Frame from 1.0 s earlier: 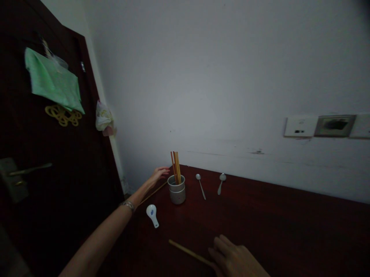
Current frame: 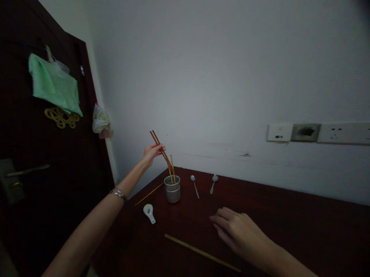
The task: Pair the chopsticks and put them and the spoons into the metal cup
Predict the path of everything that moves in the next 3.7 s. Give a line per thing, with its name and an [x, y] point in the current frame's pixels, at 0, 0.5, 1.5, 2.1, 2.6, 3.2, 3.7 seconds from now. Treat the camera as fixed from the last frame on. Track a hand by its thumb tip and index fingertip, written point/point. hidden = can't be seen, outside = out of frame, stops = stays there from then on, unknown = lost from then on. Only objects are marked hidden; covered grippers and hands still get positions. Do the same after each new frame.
reddish-brown chopstick: [162, 152] [197, 179] [199, 226] [197, 215] stops
reddish-brown chopstick: [164, 151] [199, 179] [205, 187] stops
light wooden chopstick: hidden hidden [167, 171] [167, 171] [167, 171] [167, 172] [168, 156]
light wooden chopstick: hidden hidden [169, 171] [169, 171] [169, 171] [170, 171] [170, 156]
left hand: [164, 145]/[164, 147] [198, 165]/[198, 167] [197, 202]/[188, 190] [194, 196]/[191, 186] unknown
right hand: [220, 222]/[210, 219] [207, 186]/[204, 183] [209, 190]/[207, 190] [206, 185]/[207, 186] [205, 176]/[203, 177] [195, 173]/[192, 174] [191, 161]/[188, 161]

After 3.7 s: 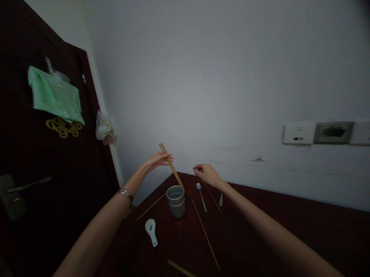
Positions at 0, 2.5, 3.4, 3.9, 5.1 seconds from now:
long bamboo chopstick: [152, 206] [152, 206] [152, 206] [152, 206] [148, 216]
light wooden chopstick: [171, 165] [163, 186] [162, 189] stops
light wooden chopstick: [172, 165] [182, 185] stops
left hand: [171, 154]/[171, 156] [165, 186]/[166, 189] [173, 190]/[171, 194] [159, 192]/[156, 194] [149, 216]/[147, 216]
right hand: [195, 170]/[193, 170] [184, 190]/[184, 189] [213, 187]/[213, 192] [212, 244]/[210, 245] [204, 225]/[204, 226]

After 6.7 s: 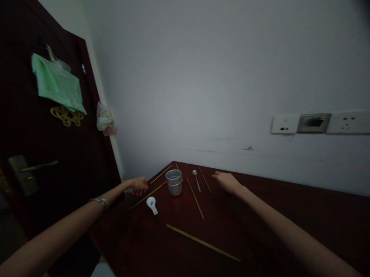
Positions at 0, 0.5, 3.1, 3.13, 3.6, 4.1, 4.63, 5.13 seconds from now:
metal cup: [175, 182] [175, 182] [186, 163] stops
large metal spoon: [206, 190] [191, 211] [194, 212] stops
left hand: [149, 190]/[144, 193] [149, 190]/[146, 192] [182, 159]/[183, 159] [183, 159]/[183, 159] [183, 157]/[185, 159] [183, 156]/[180, 155] [225, 170]/[225, 165] [275, 236]/[270, 222]
right hand: [217, 180]/[212, 180] [187, 209]/[188, 210] [260, 207]/[256, 209] [261, 207]/[256, 209] [261, 207]/[256, 209] [260, 206]/[257, 209] [272, 216]/[265, 210] [304, 262]/[304, 245]

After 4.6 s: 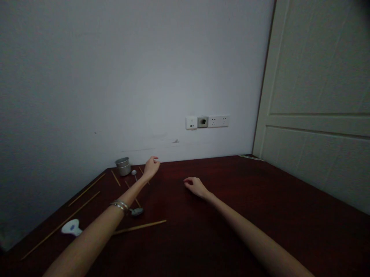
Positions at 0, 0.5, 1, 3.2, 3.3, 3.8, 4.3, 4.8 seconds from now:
left hand: [158, 163]/[158, 159] [187, 195]/[186, 188] [189, 200]/[187, 193] [206, 272]/[222, 262] [204, 262]/[219, 254] [215, 197]/[217, 190] [186, 188]/[185, 184] [187, 189]/[185, 186]
right hand: [186, 183]/[183, 182] [198, 201]/[200, 192] [199, 202]/[200, 193] outside/[358, 275] [349, 260]/[331, 249] [223, 209]/[218, 200] [196, 196]/[195, 184] [196, 199]/[195, 189]

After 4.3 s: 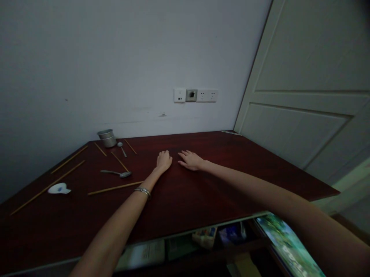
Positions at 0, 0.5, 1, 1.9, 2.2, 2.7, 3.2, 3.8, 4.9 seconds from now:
long bamboo chopstick: [50, 185] [50, 185] [50, 185] [50, 185] [50, 185] [50, 185] [53, 183] [54, 184] [47, 170]
long bamboo chopstick: [117, 188] [117, 188] [117, 188] [117, 188] [117, 188] [113, 189] [112, 190] [113, 190] [114, 180]
left hand: [170, 157]/[169, 154] [171, 158]/[170, 156] [171, 158]/[169, 156] [92, 142]/[95, 143] [61, 162]/[63, 163] [61, 169]/[61, 172] [76, 170]/[72, 173] [74, 173]/[73, 174] [67, 160]/[67, 163]
right hand: [178, 162]/[178, 153] [179, 164]/[178, 157] [179, 164]/[178, 157] [150, 169]/[147, 168] [121, 182]/[118, 185] [112, 188]/[113, 189] [110, 189]/[113, 190] [111, 191]/[113, 192] [111, 180]/[112, 183]

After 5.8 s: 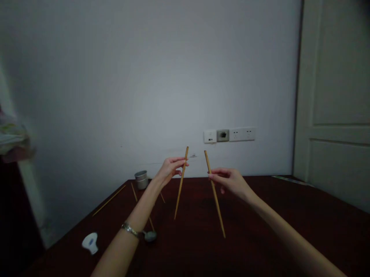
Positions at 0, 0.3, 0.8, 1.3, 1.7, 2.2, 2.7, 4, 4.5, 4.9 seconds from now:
long bamboo chopstick: [182, 182] [203, 188] [214, 191] [217, 195] [213, 200] [211, 203] [211, 208] [192, 245] stops
long bamboo chopstick: [215, 194] [224, 194] [220, 195] [218, 198] [215, 201] [214, 205] [213, 210] [194, 244] stops
left hand: [186, 159]/[188, 158] [203, 168]/[203, 166] [213, 174]/[210, 172] [215, 174]/[212, 173] [216, 178]/[213, 177] [215, 181]/[212, 180] [214, 181]/[208, 185] [195, 210]/[191, 211] [195, 214]/[191, 217] [193, 215]/[191, 220]
right hand: [210, 175]/[210, 175] [219, 177]/[219, 178] [216, 181]/[216, 182] [214, 184]/[213, 184] [213, 186]/[213, 188] [211, 190]/[211, 191] [209, 193]/[210, 195] [208, 199]/[210, 203] [198, 236]/[191, 237] [198, 243]/[187, 243]

